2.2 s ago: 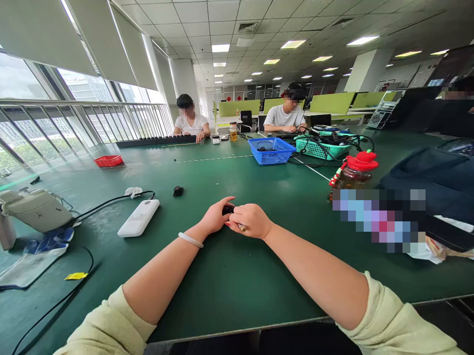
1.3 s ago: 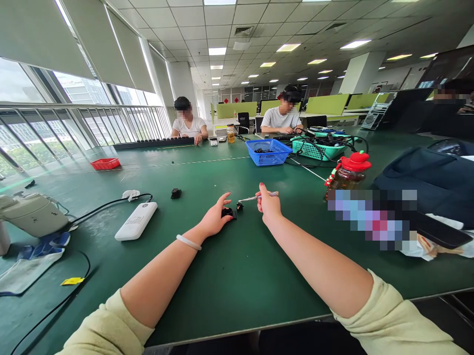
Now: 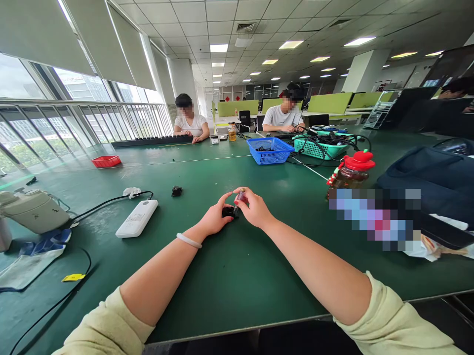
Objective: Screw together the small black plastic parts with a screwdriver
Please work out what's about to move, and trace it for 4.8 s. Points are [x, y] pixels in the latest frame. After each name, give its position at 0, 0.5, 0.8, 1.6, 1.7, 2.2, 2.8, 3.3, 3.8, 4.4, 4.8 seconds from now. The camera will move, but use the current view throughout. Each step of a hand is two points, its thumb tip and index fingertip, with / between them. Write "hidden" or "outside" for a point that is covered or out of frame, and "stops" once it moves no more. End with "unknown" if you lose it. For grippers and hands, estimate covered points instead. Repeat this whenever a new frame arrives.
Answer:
slim silver screwdriver: [239, 197] [251, 189] [253, 191] [254, 193] [254, 195] [254, 197] stops
black plastic base part: [228, 211] [230, 209] [231, 211] [213, 207] [194, 203] [168, 200] [165, 213] [164, 210] [166, 210] stops
left hand: [231, 219]/[232, 193] [227, 210]/[232, 194] [224, 209]/[227, 209] [213, 207]/[218, 205] [195, 206]/[199, 203] [174, 201]/[172, 197] [165, 198]/[165, 197] [171, 206]/[167, 204] [172, 216]/[160, 220] [163, 208]/[163, 201] [166, 209]/[163, 199]
right hand: [237, 200]/[233, 193] [250, 186]/[254, 174] [252, 189]/[252, 179] [254, 188]/[257, 178] [253, 190]/[256, 179] [253, 192]/[254, 182] [251, 193]/[251, 183] stops

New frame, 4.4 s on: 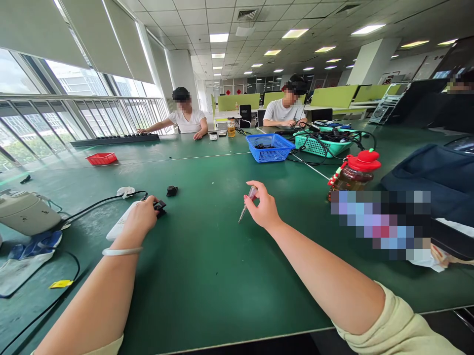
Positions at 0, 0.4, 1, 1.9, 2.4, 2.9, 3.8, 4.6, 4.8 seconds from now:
slim silver screwdriver: [248, 201] [248, 202] [248, 202] [242, 201] [240, 203] [239, 206] [238, 212] [251, 197] [253, 197]
black plastic base part: [159, 208] [160, 209] [161, 210] [234, 211] [231, 211] [229, 208] [226, 211] [232, 212] [233, 212]
left hand: [155, 210]/[156, 203] [159, 211]/[156, 200] [162, 211]/[159, 207] [231, 214]/[237, 209] [232, 216]/[235, 205] [229, 215]/[236, 208] [233, 217]/[237, 209] [232, 216]/[236, 203] [233, 216]/[235, 199]
right hand: [246, 197]/[246, 186] [245, 197]/[245, 186] [245, 198]/[244, 186] [241, 202]/[238, 201] [240, 203]/[235, 201] [224, 227]/[215, 236] [235, 213]/[233, 215] [249, 192]/[257, 192] [255, 188]/[263, 190]

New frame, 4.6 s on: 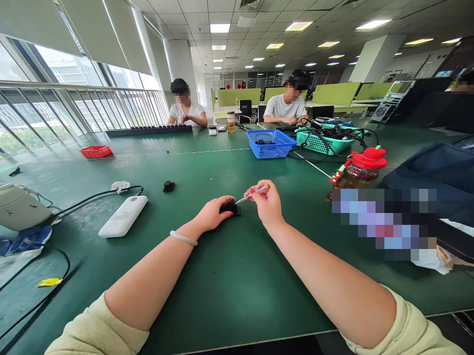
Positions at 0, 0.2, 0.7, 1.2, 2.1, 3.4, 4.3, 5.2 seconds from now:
black plastic base part: [230, 209] [232, 210] [231, 211] [231, 211] [232, 211] [213, 207] hidden hidden
small black plastic clip piece: [232, 202] [233, 200] [240, 194] [240, 194] [240, 194] hidden hidden hidden
left hand: [231, 213]/[235, 200] [231, 213]/[234, 196] [232, 218]/[235, 194] [233, 218]/[237, 199] [226, 204]/[232, 194] [209, 211]/[218, 207] [164, 198]/[164, 190] [162, 192]/[169, 188]
right hand: [249, 188]/[257, 189] [255, 184]/[263, 186] [243, 191]/[250, 183] [250, 184]/[254, 166] [263, 182]/[270, 173] [263, 185]/[268, 182] [257, 188]/[259, 183] [255, 190]/[257, 184]

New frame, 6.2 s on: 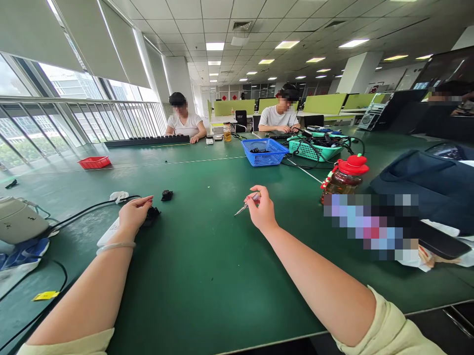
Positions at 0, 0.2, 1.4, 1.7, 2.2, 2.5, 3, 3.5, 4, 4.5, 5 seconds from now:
left hand: [150, 201]/[152, 199] [152, 203]/[155, 202] [153, 205]/[156, 205] [154, 206]/[154, 205] [154, 207]/[154, 205] [151, 212]/[154, 205] [149, 204]/[151, 200] [150, 199]/[147, 200] [154, 200]/[146, 210] [154, 199]/[143, 211] [160, 203]/[148, 213]

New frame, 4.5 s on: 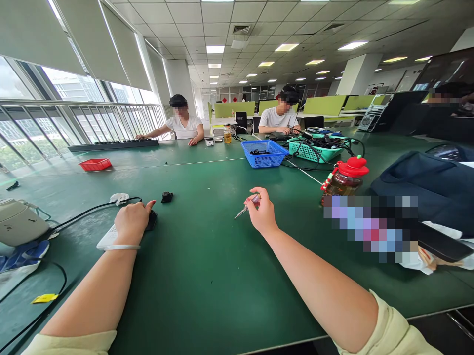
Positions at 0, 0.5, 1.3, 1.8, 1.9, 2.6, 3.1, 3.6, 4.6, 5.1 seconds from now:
slim silver screwdriver: [248, 206] [248, 206] [248, 206] [248, 207] [248, 207] [248, 206] [248, 205] [248, 206] [249, 209] [242, 219]
black plastic base part: [152, 220] [154, 219] [154, 217] [155, 217] [155, 216] [155, 210] [156, 211] [164, 212] [227, 219] [226, 219]
left hand: [153, 201]/[143, 212] [160, 205]/[148, 214] [166, 216]/[155, 222] [156, 207]/[147, 207] [158, 209]/[149, 206] [163, 210]/[154, 209] [163, 210]/[154, 211] [167, 210]/[164, 207] [219, 224]/[235, 213] [230, 225]/[233, 210]
right hand: [249, 200]/[250, 193] [249, 200]/[250, 193] [249, 200]/[250, 193] [249, 200]/[250, 193] [249, 200]/[250, 193] [249, 200]/[250, 192] [249, 200]/[250, 193] [249, 200]/[250, 192] [249, 207]/[249, 197] [239, 220]/[235, 217]

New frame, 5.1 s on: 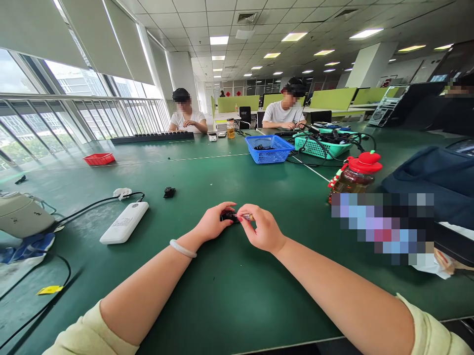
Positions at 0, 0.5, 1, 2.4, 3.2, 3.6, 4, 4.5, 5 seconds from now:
slim silver screwdriver: [245, 216] [238, 222] [231, 227] [232, 228] [244, 223] [251, 201] [259, 199] [246, 205] [249, 204]
right hand: [243, 218]/[238, 214] [237, 233]/[226, 238] [233, 248]/[224, 254] [226, 253]/[223, 255] [238, 221]/[231, 222] [251, 198]/[251, 199] [262, 190]/[265, 191] [244, 202]/[246, 196] [247, 199]/[247, 200]

